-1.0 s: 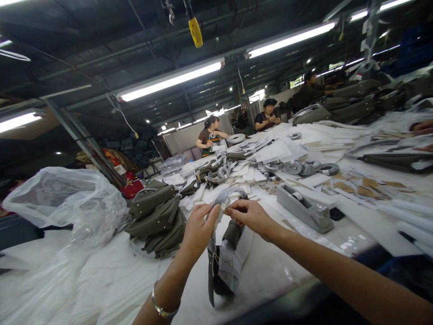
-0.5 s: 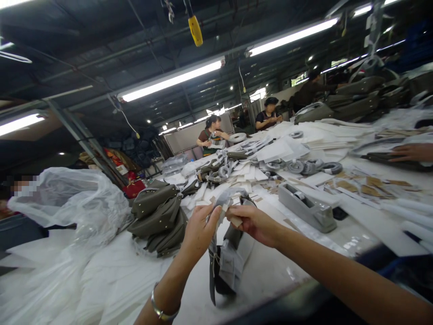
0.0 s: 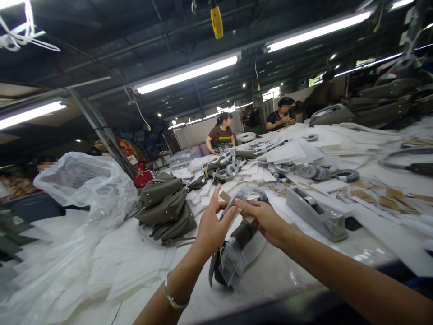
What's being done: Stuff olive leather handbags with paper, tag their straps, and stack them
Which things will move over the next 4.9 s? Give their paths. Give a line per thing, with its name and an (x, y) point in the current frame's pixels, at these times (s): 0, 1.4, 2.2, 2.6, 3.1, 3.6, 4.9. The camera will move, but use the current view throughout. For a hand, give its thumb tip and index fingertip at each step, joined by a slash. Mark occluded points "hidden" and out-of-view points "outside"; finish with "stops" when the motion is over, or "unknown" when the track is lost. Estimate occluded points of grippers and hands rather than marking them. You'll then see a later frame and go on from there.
olive handbag wrapped in white paper: (235, 244) (241, 238) (241, 240) (244, 238) (246, 232) (248, 231) (245, 240)
left hand: (234, 206)/(222, 188) (232, 209)/(236, 206) (233, 216)/(236, 207) (237, 213)/(234, 206) (236, 209)/(229, 204) (237, 210)/(230, 205) (244, 217)/(242, 211)
right hand: (236, 200)/(234, 208) (238, 209)/(240, 216) (239, 210)/(238, 215) (243, 208)/(239, 214) (323, 202)/(326, 210) (343, 224)/(348, 230) (246, 215)/(255, 233)

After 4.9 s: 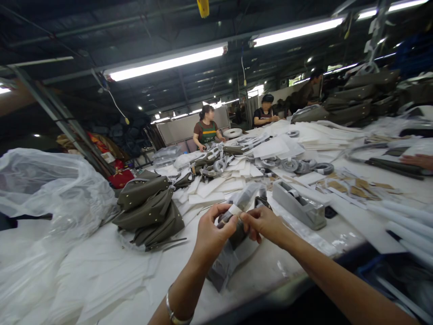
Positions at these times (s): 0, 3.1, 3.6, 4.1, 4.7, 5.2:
olive leather handbag with gold clasp: (143, 212) hidden (146, 197) (144, 171) (246, 253) (240, 251)

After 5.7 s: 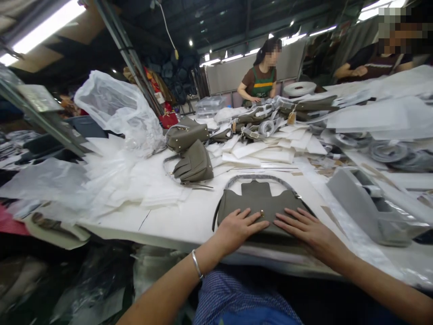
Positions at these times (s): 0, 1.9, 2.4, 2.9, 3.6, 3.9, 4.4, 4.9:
olive leather handbag with gold clasp: (260, 212) (253, 203) (262, 210) (260, 211) (270, 213) (264, 221) (250, 224) (254, 225)
white translucent paper sheet: hidden (166, 193) (191, 214) (186, 216) (222, 199) (251, 185) (253, 205) (253, 212)
left hand: (254, 235)/(269, 225) (253, 243)/(259, 230) (254, 243)/(258, 224) (252, 247)/(258, 226) (252, 232)/(261, 220) (248, 236)/(264, 228) stops
right hand: (297, 233)/(274, 222) (181, 191)/(180, 192) (216, 201)/(202, 198) (181, 240)/(190, 217) unknown

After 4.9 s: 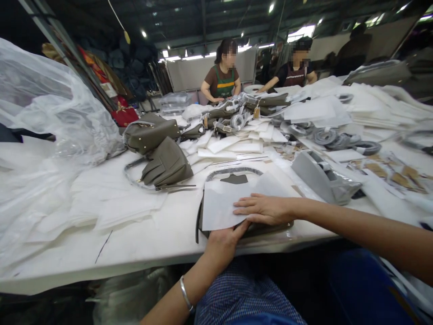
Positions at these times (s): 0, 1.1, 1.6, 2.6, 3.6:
olive leather handbag with gold clasp: (240, 217) (246, 213) (243, 208) stops
white translucent paper sheet: (240, 203) (246, 208) (249, 206) (246, 203) (240, 191)
left hand: (236, 232)/(249, 218) (235, 247)/(243, 238) (239, 214)/(240, 200) (242, 222)/(243, 207) (228, 195)/(229, 192)
right hand: (249, 220)/(234, 214) (254, 234)/(238, 224) (257, 211)/(246, 206) (258, 212)/(243, 209) (258, 197)/(250, 182)

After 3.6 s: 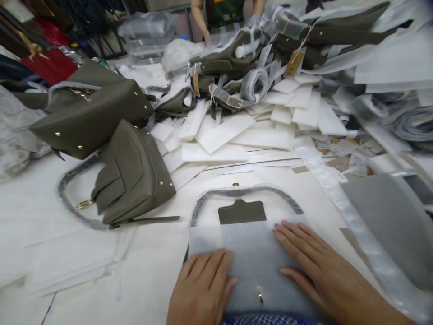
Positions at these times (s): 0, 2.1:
white translucent paper sheet: (254, 269) outside
right hand: (285, 268)/(273, 239) (307, 295)/(299, 278)

